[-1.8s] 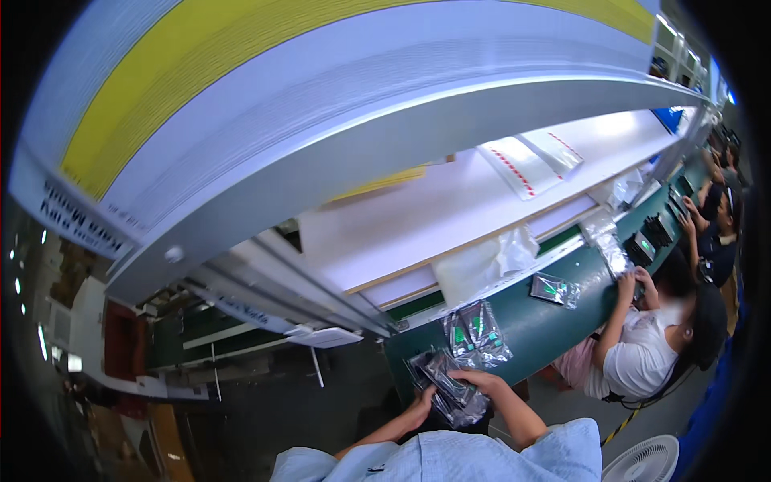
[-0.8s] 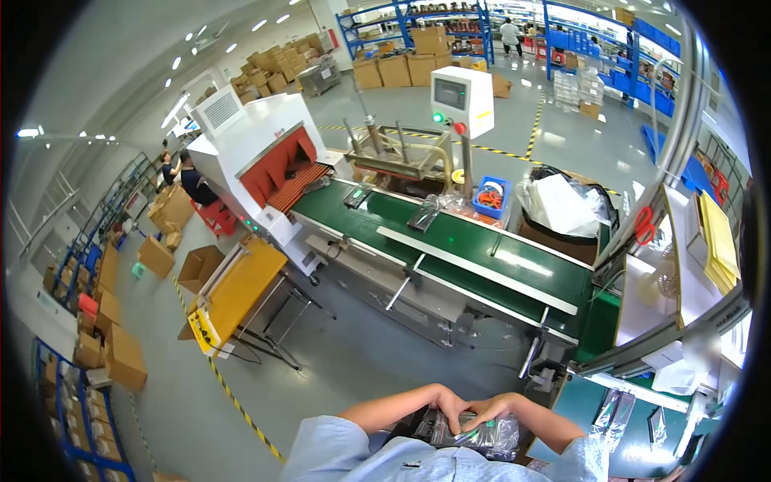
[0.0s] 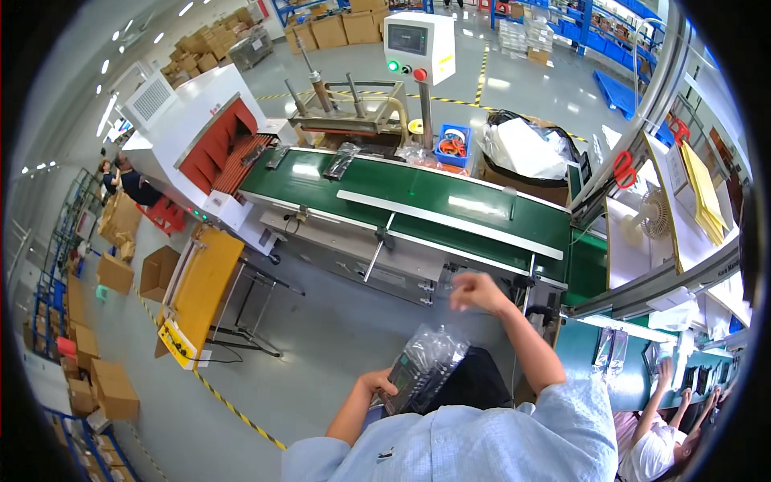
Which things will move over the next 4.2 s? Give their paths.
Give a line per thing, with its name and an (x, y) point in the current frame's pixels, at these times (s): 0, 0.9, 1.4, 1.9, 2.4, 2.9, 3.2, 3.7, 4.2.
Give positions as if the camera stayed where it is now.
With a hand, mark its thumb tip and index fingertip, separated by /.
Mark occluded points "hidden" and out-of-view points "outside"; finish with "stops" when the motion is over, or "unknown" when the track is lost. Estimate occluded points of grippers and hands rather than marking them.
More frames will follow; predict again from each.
bunch of black packages in clear bags: (422, 371) (393, 312) (383, 316) (373, 295) (371, 248) (376, 257) (381, 259) (372, 258) (371, 243)
black package in clear bag: hidden (429, 221) (429, 187) (412, 181) (283, 110) stops
black package in clear bag: hidden hidden hidden hidden hidden (383, 131) (431, 164) (422, 179) (330, 99)
left hand: (391, 394)/(412, 377) (370, 339)/(385, 327) (364, 346)/(377, 336) (366, 314)/(380, 304) (364, 285)/(379, 276) (369, 270)/(386, 262) (365, 264)/(383, 257) (356, 265)/(375, 258) (357, 260)/(377, 253)
right hand: (461, 302)/(456, 289) (449, 212)/(448, 222) (446, 179)/(446, 188) (429, 175)/(435, 182) (388, 213)/(391, 219) (423, 190)/(422, 189) (457, 175)/(457, 180) (444, 184)/(450, 190) (392, 224)/(391, 228)

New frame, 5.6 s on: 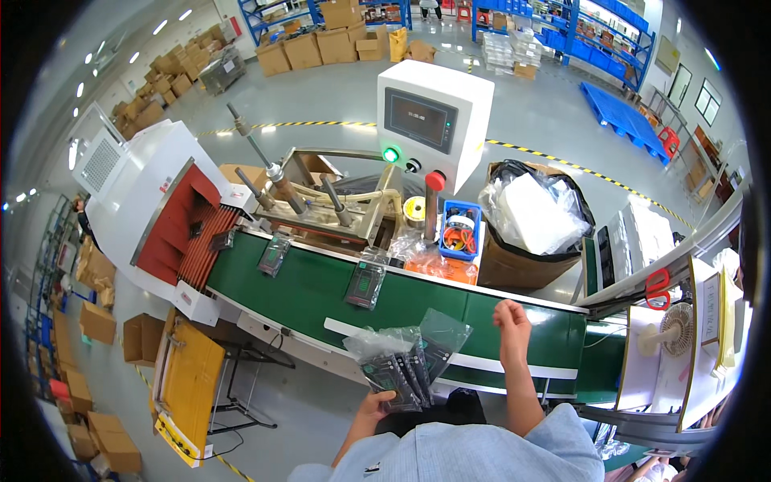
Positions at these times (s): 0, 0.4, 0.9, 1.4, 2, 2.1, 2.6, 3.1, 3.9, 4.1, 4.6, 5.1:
bunch of black packages in clear bags: (395, 371) (384, 373) (358, 385) (357, 381) (360, 366) (358, 361) (327, 362) (356, 372) (382, 371) (385, 371) (373, 341) (371, 360)
black package in clear bag: (438, 343) (408, 346) (425, 302) (249, 246) stops
black package in clear bag: hidden hidden hidden hidden (380, 381) (386, 384) (513, 329) (483, 308) (333, 271) stops
black package in clear bag: hidden hidden hidden hidden hidden hidden hidden hidden hidden hidden (428, 371) (548, 324)
left hand: (388, 397)/(396, 380) (384, 398)/(388, 383) (353, 407)/(364, 391) (353, 404)/(360, 388) (360, 391)/(370, 370) (359, 385)/(370, 364) (328, 386)/(337, 350) (353, 396)/(363, 371) (381, 390)/(385, 372) (382, 389)/(386, 372) (373, 356)/(385, 333) (366, 379)/(385, 351)
right hand: (491, 312)/(490, 310) (444, 342)/(443, 337) (456, 282)/(457, 284) (421, 304)/(423, 302) (409, 359)/(407, 356) (413, 361)/(412, 359) (530, 306)/(526, 310) (497, 293)/(499, 295) (407, 342)/(405, 342) (408, 350)/(405, 348) (443, 353)/(440, 350) (560, 306)/(557, 309)

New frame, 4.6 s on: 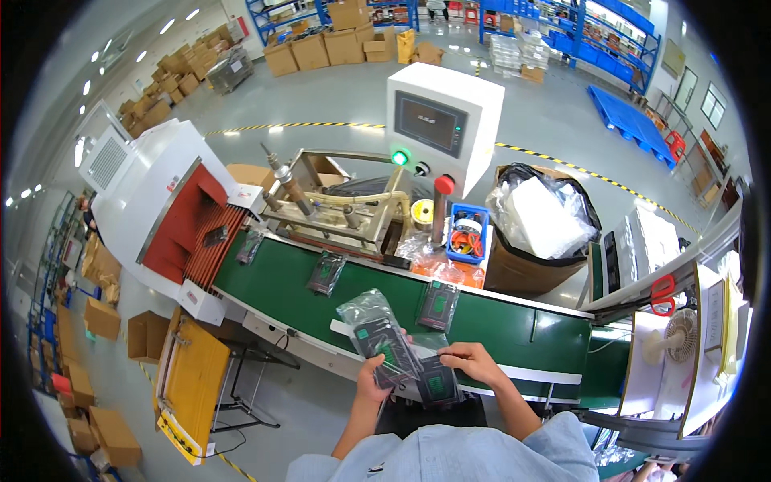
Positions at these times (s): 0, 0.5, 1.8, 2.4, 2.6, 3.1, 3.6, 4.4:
bunch of black packages in clear bags: (379, 343) (377, 363) (394, 367) hidden hidden hidden hidden hidden
black package in clear bag: (435, 375) (554, 328) (454, 307) stops
black package in clear bag: hidden hidden (412, 399) (574, 328) (571, 324) (568, 329) stops
black package in clear bag: hidden hidden hidden (365, 354) (389, 363) (426, 375) (435, 389) (447, 378)
left hand: (380, 359)/(392, 335) (372, 381)/(391, 354) (388, 377)/(394, 366) (358, 367)/(367, 345) (381, 374)/(393, 355) (422, 392)/(429, 376) (422, 404)/(428, 391) (431, 391)/(439, 381)
right hand: (449, 357)/(446, 353) (566, 311)/(562, 313) (435, 360)/(431, 361) (566, 311)/(563, 318) (561, 309)/(560, 315) (521, 316)/(521, 314) (457, 355)/(453, 348) (469, 370)/(462, 365)

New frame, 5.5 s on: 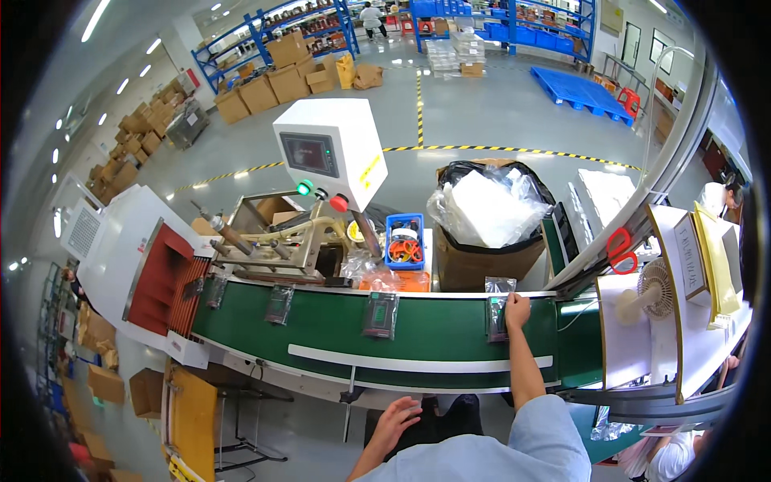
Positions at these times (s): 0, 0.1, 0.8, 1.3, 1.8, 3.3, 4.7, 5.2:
black package in clear bag: (499, 316) (498, 314) (306, 258) stops
bunch of black packages in clear bags: hidden hidden (615, 410) (615, 410) (612, 405) (594, 432) outside outside
left hand: (405, 412)/(409, 400) (398, 413)/(403, 403) (462, 467)/(468, 462) (571, 421)/(566, 416) (587, 407)/(579, 407) (574, 433)/(570, 427) outside/(524, 462) outside
right hand: (510, 295)/(513, 297) (510, 296)/(516, 295) (517, 460)/(526, 453) (603, 434)/(604, 430) (642, 390)/(648, 391) (608, 421)/(609, 409) outside (502, 473)/(503, 462)

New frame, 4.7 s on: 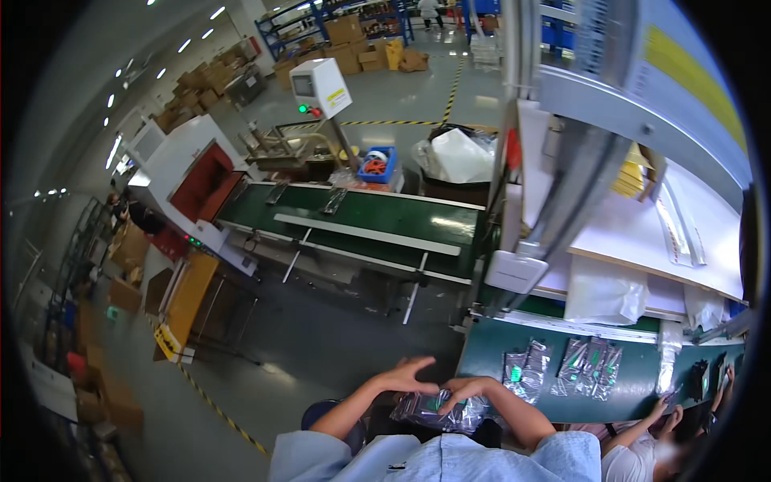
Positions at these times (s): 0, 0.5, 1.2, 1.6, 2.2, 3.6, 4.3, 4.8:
bunch of black packages in clear bags: (440, 410) (374, 377) (315, 340) (303, 311) (290, 262) (286, 214) (288, 242) (290, 236)
black package in clear bag: hidden hidden hidden hidden (320, 185) (233, 126) stops
black package in clear bag: hidden hidden hidden hidden hidden (253, 152) (312, 176) (276, 146)
left hand: (427, 391)/(429, 368) (359, 393)/(374, 382) (315, 360)/(323, 355) (310, 333)/(316, 329) (290, 275)/(300, 271) (287, 228)/(297, 227) (288, 252)/(300, 251) (293, 249)/(300, 247)
right hand: (442, 412)/(435, 402) (393, 353)/(402, 350) (330, 290)/(333, 291) (324, 276)/(326, 275) (372, 201)/(374, 203) (331, 227)/(332, 229) (371, 202)/(374, 207) (330, 212)/(331, 216)

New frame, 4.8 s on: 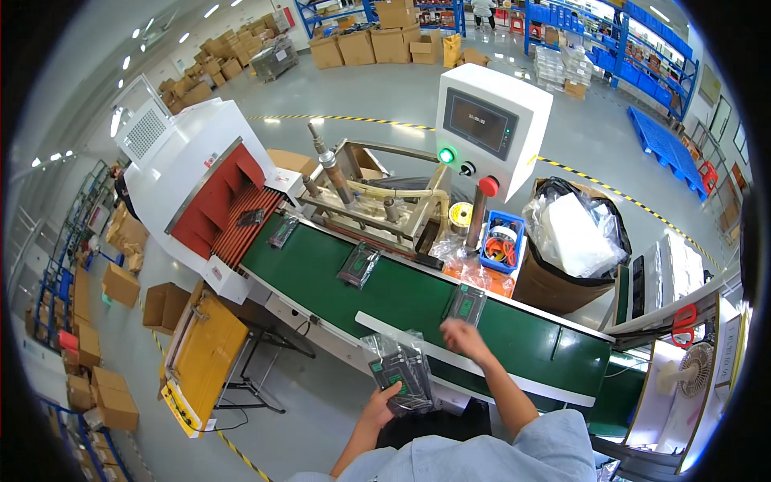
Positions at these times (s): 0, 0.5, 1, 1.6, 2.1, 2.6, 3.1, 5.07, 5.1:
bunch of black packages in clear bags: (401, 374) (427, 381) (435, 383) (392, 353) hidden hidden hidden hidden hidden
black package in clear bag: hidden hidden hidden (523, 371) (510, 319) (483, 323) stops
black package in clear bag: hidden hidden hidden hidden (424, 380) (431, 385) (447, 391) (526, 327) (526, 327)
left hand: (400, 385)/(406, 374) (422, 392)/(424, 380) (427, 395)/(431, 384) (400, 363)/(409, 347) (419, 384)/(428, 376) (429, 393)/(429, 386) (435, 400)/(438, 390) (409, 407)/(417, 406) (413, 412)/(421, 412)
right hand: (452, 324)/(448, 325) (459, 352)/(454, 351) (463, 370)/(458, 367) (521, 346)/(519, 347) (518, 302)/(520, 305) (457, 358)/(452, 359) (484, 365)/(486, 358) (532, 353)/(539, 344) (525, 366)/(531, 357)

